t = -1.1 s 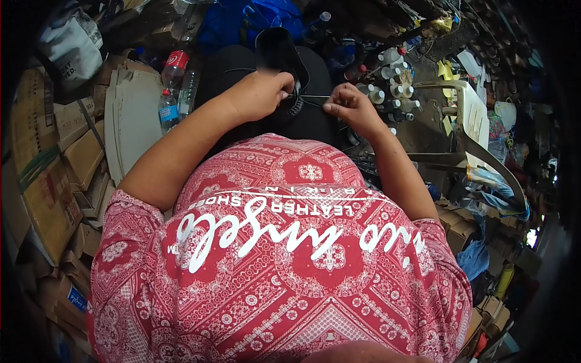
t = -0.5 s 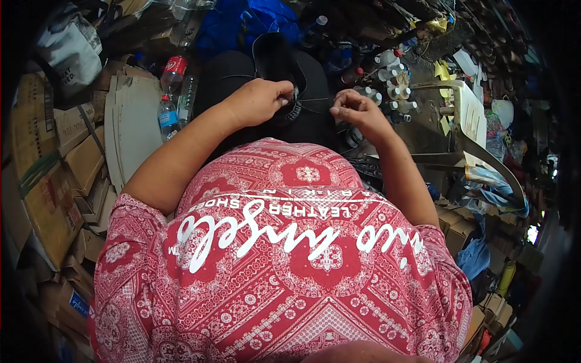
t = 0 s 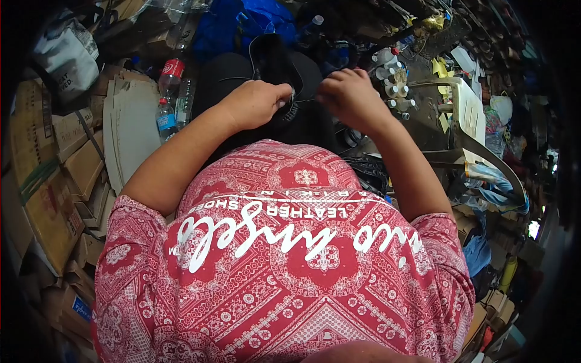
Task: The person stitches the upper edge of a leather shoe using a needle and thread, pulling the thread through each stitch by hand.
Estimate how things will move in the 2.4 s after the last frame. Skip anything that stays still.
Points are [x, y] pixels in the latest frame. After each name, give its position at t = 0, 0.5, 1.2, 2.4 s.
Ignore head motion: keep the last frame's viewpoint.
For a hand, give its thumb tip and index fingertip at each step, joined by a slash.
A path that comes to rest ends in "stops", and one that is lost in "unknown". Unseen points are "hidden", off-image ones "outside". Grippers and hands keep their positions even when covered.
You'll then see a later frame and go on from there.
thin stitching thread: [307, 101] [293, 102] [291, 104] hidden
left hand: [281, 104]/[282, 99] [208, 104]/[214, 101] [196, 114]/[194, 108] [290, 102]/[291, 93]
right hand: [321, 95]/[324, 89] [342, 107]/[342, 105] [340, 117]/[336, 114] [308, 107]/[304, 99]

